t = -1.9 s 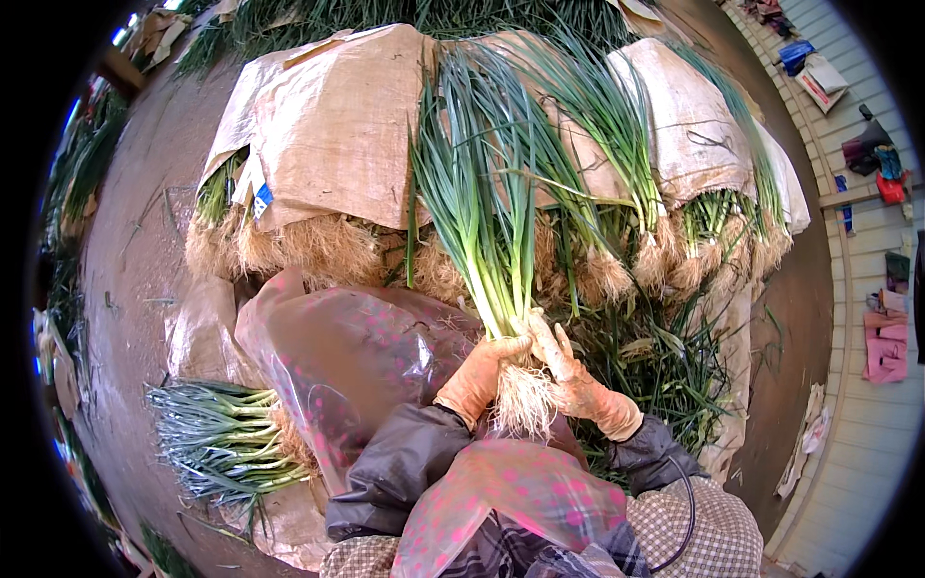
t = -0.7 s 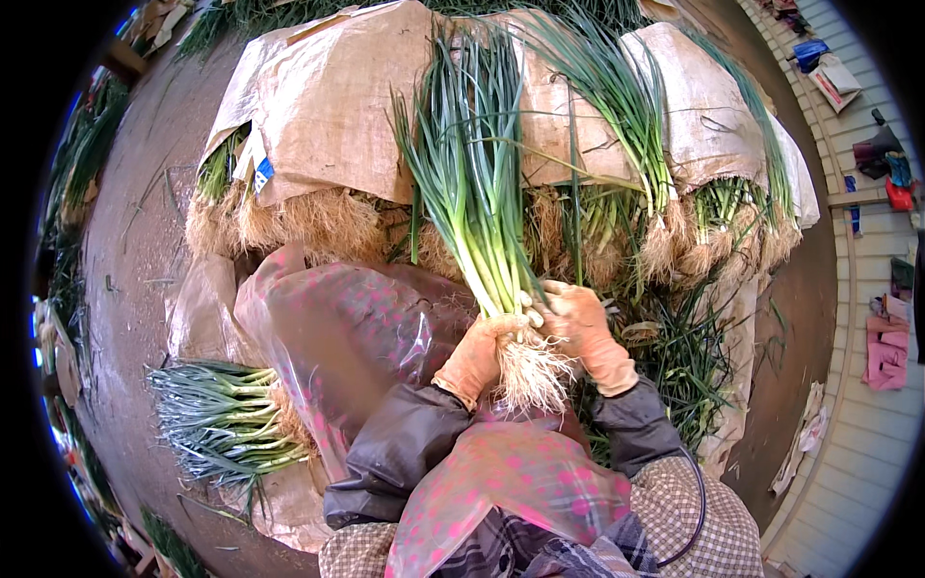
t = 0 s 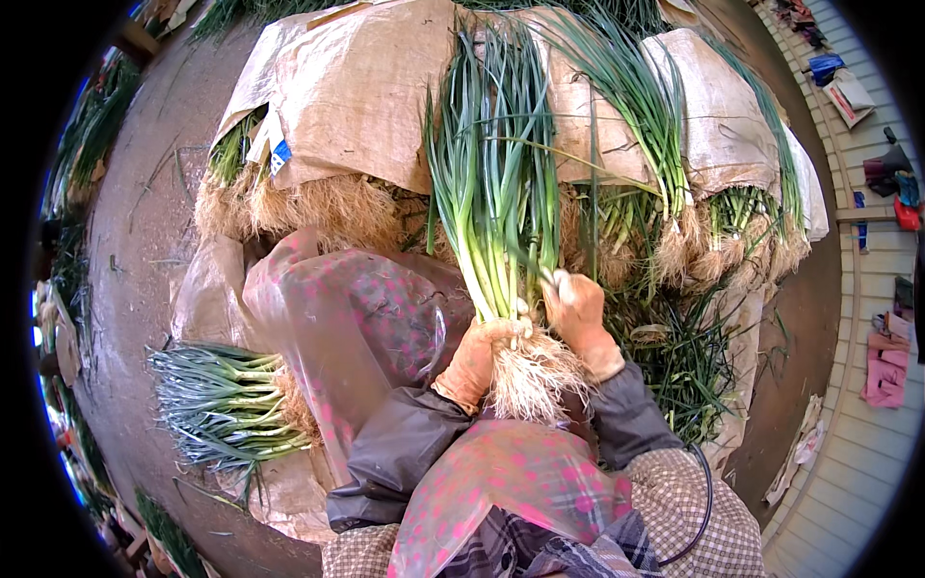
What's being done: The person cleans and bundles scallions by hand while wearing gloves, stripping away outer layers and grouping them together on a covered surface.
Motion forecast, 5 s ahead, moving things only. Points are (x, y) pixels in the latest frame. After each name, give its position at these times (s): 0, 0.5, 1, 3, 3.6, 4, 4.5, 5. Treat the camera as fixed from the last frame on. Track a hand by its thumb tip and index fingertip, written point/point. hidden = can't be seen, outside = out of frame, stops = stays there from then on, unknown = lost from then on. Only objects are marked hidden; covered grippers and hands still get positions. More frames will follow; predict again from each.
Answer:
large bunch of scallions: (499, 224) (497, 221) (490, 223) (482, 218) (474, 217) (492, 218) (487, 221) (499, 225)
left hand: (517, 327)/(528, 309) (522, 319)/(527, 303) (513, 315)/(519, 298) (513, 316)/(522, 302) (513, 309)/(519, 290) (518, 317)/(524, 300) (502, 311)/(511, 292) (501, 328)/(515, 309)
right hand: (541, 280)/(554, 286) (552, 344)/(540, 350) (641, 376)/(657, 365) (519, 281)/(518, 267) (572, 196)/(564, 214) (543, 286)/(542, 283) (540, 297)/(535, 276) (548, 242)/(523, 247)

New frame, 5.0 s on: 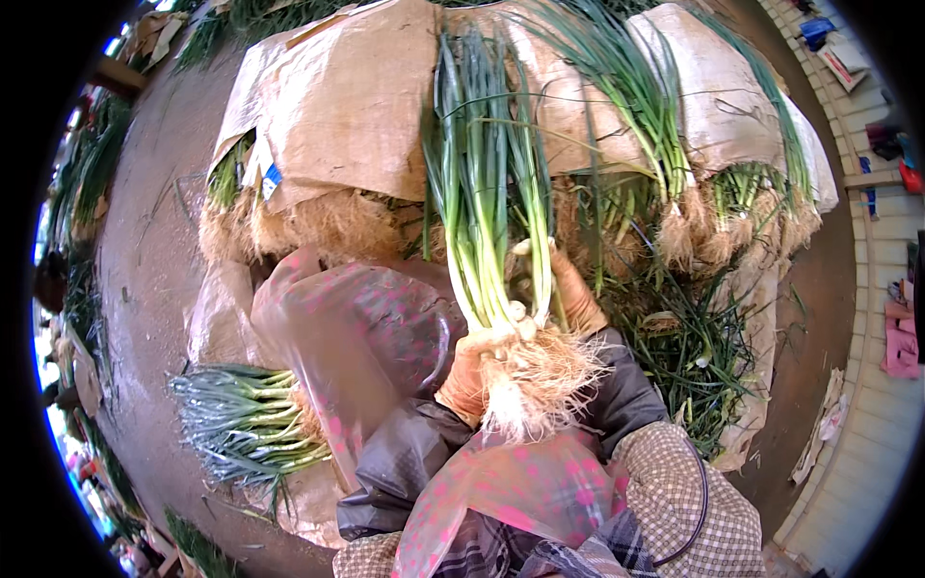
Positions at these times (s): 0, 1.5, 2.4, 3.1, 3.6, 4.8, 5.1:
large bunch of scallions: (488, 231) (458, 227) (472, 230) (483, 221) (466, 224) (460, 220) (467, 219)
left hand: (499, 336)/(513, 314) (458, 327)/(472, 305) (486, 337)/(498, 316) (504, 336)/(514, 317) stops
right hand: (543, 241)/(519, 247) (511, 284)/(490, 287) (593, 326)/(589, 310) (518, 226)/(531, 213) (589, 348)/(583, 351) (564, 76)/(565, 82) (763, 165)/(750, 161)

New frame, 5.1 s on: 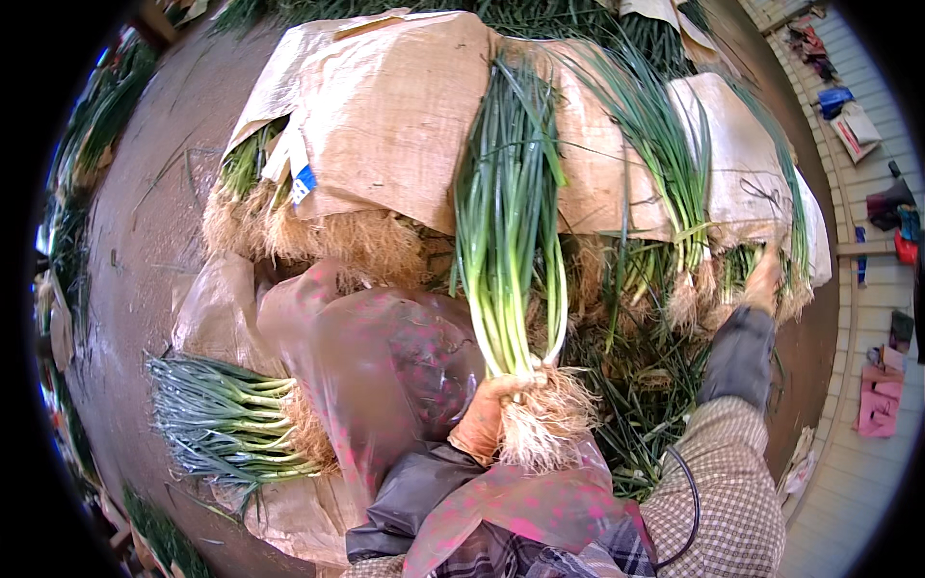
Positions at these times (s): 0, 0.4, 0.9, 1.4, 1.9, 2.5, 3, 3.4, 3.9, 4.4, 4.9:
large bunch of scallions: (509, 267) (508, 273) (525, 274) (529, 275) (521, 279) (476, 254) (538, 276) (512, 273) (514, 276) (506, 274) (505, 281)
left hand: (527, 381)/(537, 364) (525, 380)/(534, 362) (544, 380)/(553, 361) (554, 383)/(563, 363) (547, 386)/(553, 364) (484, 403)/(509, 357) (567, 398)/(572, 369) (545, 387)/(550, 360) (552, 389)/(555, 360) (539, 383)/(541, 355) (521, 379)/(537, 347)
right hand: (772, 244)/(760, 237) (554, 336)/(537, 335) (583, 328)/(568, 326) (567, 333)/(563, 319) (584, 320)/(566, 317) (500, 289)/(504, 275) (580, 299)/(563, 290) (579, 348)/(583, 365) (550, 286)/(567, 278) (556, 325)/(559, 324) (590, 388)/(593, 364)

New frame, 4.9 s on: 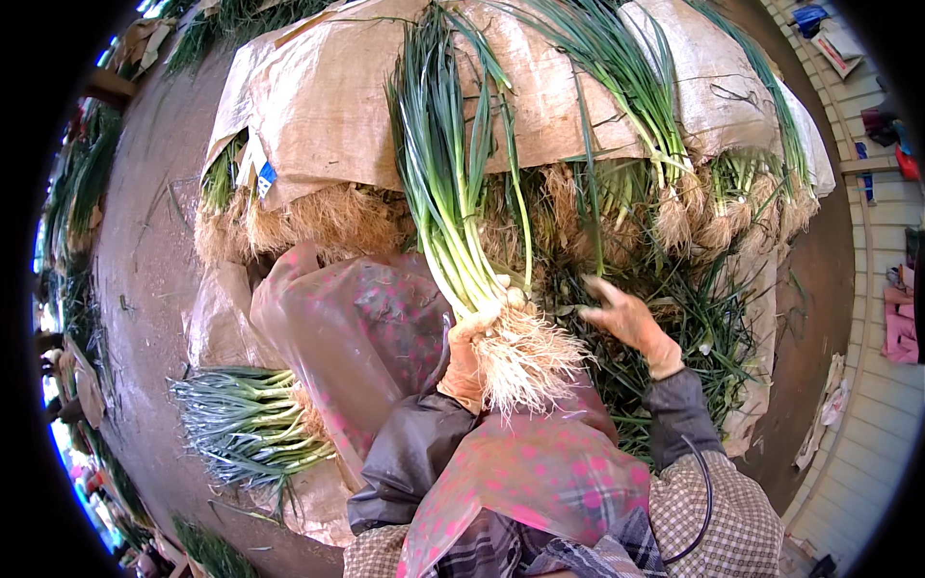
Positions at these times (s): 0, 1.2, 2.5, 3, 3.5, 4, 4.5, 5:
large bunch of scallions: (455, 220) (472, 213) (479, 224) (463, 229) (475, 231) (450, 230) (451, 224) (414, 248)
small bunch of unpeeled scallions: (652, 108) (604, 121) (606, 137) stops
left hand: (489, 317)/(505, 283) (477, 322)/(509, 284) (522, 324)/(533, 299) (498, 328)/(519, 299) (506, 334)/(521, 306) (467, 338)/(493, 300) (462, 330)/(487, 296) (445, 341)/(476, 305)
right hand: (583, 324)/(585, 299) (608, 221)/(621, 213) (572, 326)/(552, 315) (641, 240)/(615, 251) (528, 294)/(540, 294) (612, 195)/(598, 199) (512, 253)/(509, 252) (739, 277)/(738, 271)

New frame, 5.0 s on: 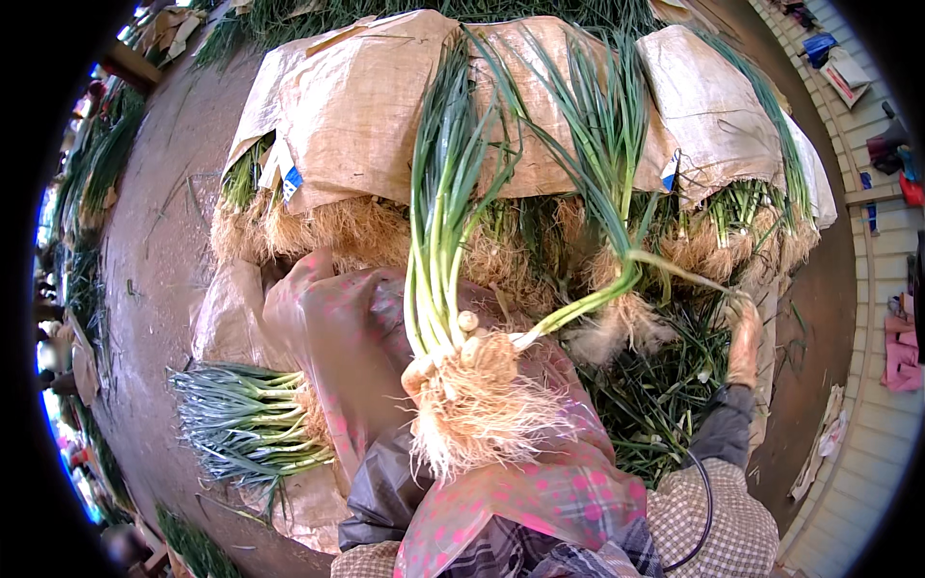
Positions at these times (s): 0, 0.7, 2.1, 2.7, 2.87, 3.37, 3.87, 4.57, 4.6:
large bunch of scallions: (439, 260) (477, 270) (488, 250) (482, 256) (476, 254) (472, 254) (476, 249) (503, 254) (505, 254)
left hand: (461, 350)/(493, 318) (499, 381)/(515, 359) (493, 333)/(520, 307) (494, 340)/(517, 314) (485, 338)/(514, 308) (471, 333)/(504, 299) (463, 334)/(500, 303) (537, 357)/(548, 342) (533, 355)/(547, 343)
right hand: (741, 308)/(741, 302) (508, 328)/(507, 321) (659, 370)/(654, 373) (544, 311)/(550, 316) (595, 316)/(584, 311) (531, 322)/(525, 317) (524, 306)/(522, 295) (551, 292)/(543, 281) (561, 288)/(549, 284)

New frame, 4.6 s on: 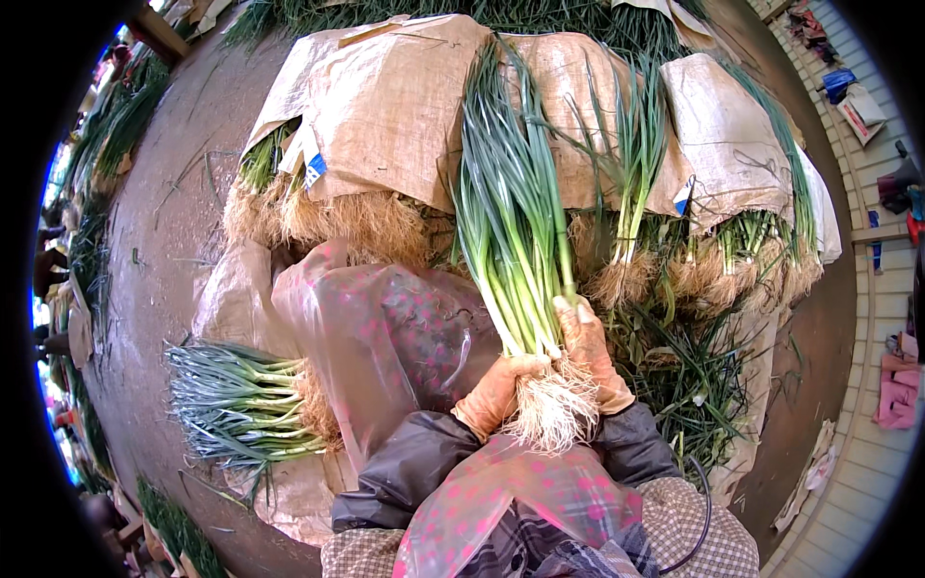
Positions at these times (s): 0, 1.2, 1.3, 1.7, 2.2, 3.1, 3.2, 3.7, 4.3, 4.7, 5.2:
small bunch of unpeeled scallions: (637, 181) (647, 198) (639, 217) (624, 221) (613, 226) (612, 236) (613, 235) (612, 232) (608, 229) (606, 240) (606, 243)
left hand: (540, 361)/(554, 350) (520, 349)/(545, 306) (526, 348)/(553, 312) (533, 355)/(563, 337) (519, 346)/(548, 324) (503, 345)/(530, 313) (503, 344)/(535, 313) (511, 347)/(529, 336) (522, 353)/(537, 340) (525, 356)/(539, 341) (498, 345)/(528, 306)
right hand: (572, 299)/(559, 294) (639, 304)/(639, 297) (605, 333)/(599, 320) (601, 245)/(584, 261) (571, 337)/(556, 343) (615, 412)/(605, 415) (626, 426)/(618, 434) (531, 298)/(545, 300) (549, 292)/(544, 290) (555, 310)/(555, 302) (549, 353)/(539, 333)

